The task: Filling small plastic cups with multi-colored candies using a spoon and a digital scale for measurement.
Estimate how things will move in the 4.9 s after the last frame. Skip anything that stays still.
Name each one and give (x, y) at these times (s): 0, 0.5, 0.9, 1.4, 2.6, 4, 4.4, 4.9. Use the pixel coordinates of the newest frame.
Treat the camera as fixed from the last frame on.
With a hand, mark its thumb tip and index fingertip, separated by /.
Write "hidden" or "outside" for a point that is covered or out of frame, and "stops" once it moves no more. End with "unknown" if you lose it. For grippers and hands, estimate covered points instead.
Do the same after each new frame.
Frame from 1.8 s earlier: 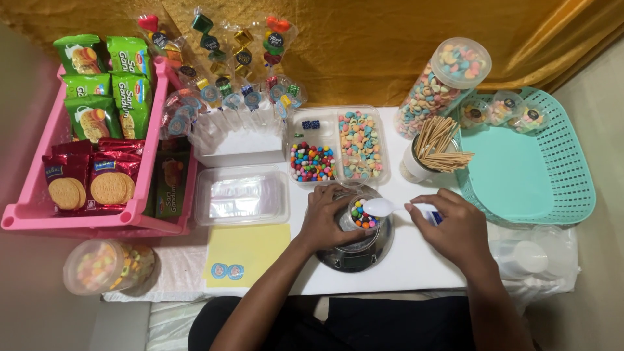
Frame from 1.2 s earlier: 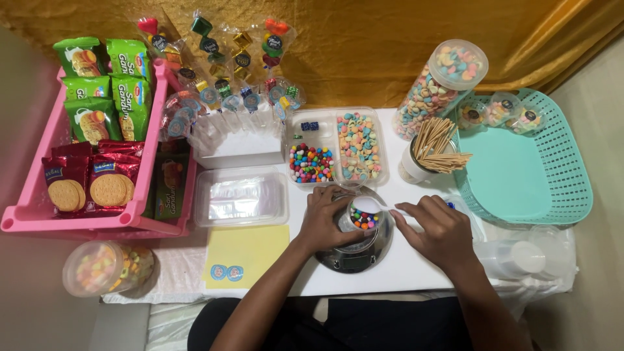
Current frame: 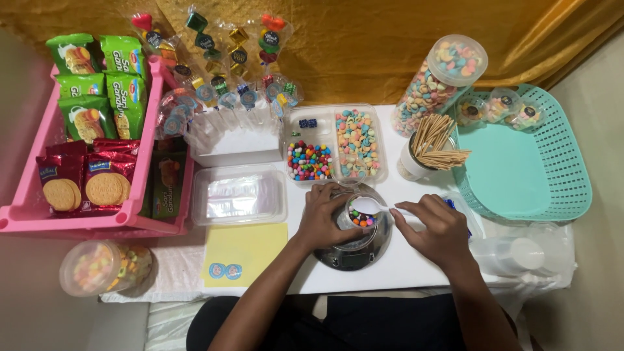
white plastic spoon: (384, 209) (390, 205) (385, 206) (386, 165) (348, 153) (359, 158) (393, 192) (386, 204)
small pink candy: hidden hidden hidden hidden hidden (327, 165) (359, 197) (356, 206)
right hand: (393, 210)/(398, 207) (403, 207)/(409, 203) (394, 205)/(401, 202) (401, 172)/(404, 165) (356, 150)/(358, 146) (369, 156)/(370, 148) (404, 193)/(407, 185) (398, 204)/(404, 200)

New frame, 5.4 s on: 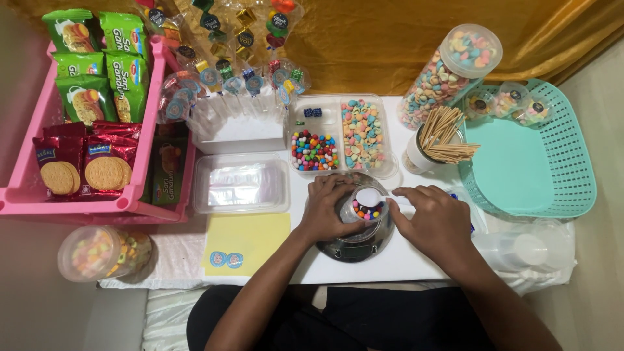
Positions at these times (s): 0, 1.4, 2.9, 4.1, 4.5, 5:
white plastic spoon: (385, 199) (397, 202) (399, 205) (402, 201) (395, 202) (394, 197)
right hand: (393, 201)/(396, 193) (409, 208)/(413, 202) (409, 212)/(414, 208) (416, 210)/(417, 204) (406, 206)/(407, 202) (405, 206)/(405, 205)

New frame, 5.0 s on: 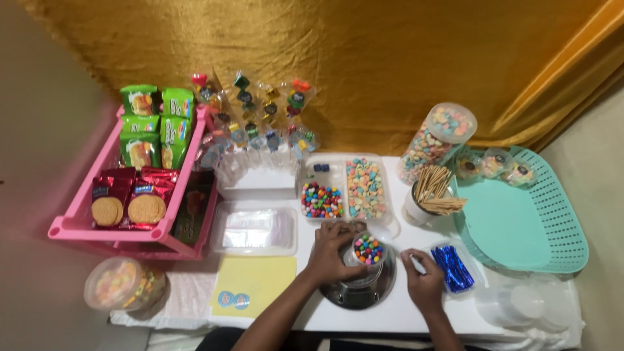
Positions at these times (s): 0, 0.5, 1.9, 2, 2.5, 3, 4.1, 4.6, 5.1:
white plastic spoon: (394, 247) (370, 204) (361, 196) (371, 205) (390, 245) (382, 246) (387, 252) (391, 249) (392, 248)
small dark brown candy: hidden hidden (335, 200) (343, 209) (362, 246) hidden hidden hidden hidden
right hand: (404, 256)/(405, 255) (379, 207)/(385, 206) (368, 193)/(373, 193) (379, 203)/(384, 202) (400, 247)/(406, 247) (390, 246)/(397, 245) (397, 252)/(402, 250) (402, 252)/(406, 251) (404, 252)/(406, 250)

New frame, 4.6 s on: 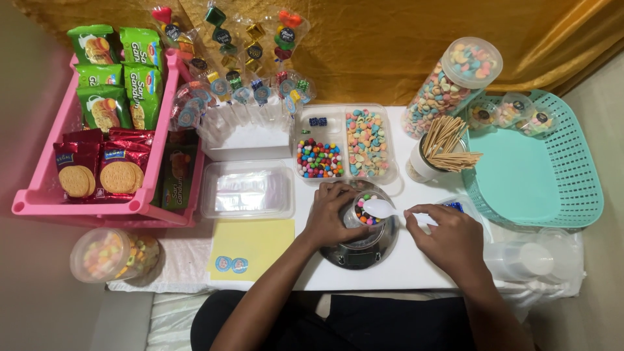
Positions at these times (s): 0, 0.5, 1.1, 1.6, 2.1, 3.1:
white plastic spoon: (398, 213) (398, 211) (395, 194) (368, 155) (356, 154) (366, 155)
right hand: (410, 216)/(414, 214) (411, 215)/(414, 213) (408, 196)/(412, 193) (376, 156)/(380, 153) (362, 155)/(365, 151) (371, 152)/(378, 150)

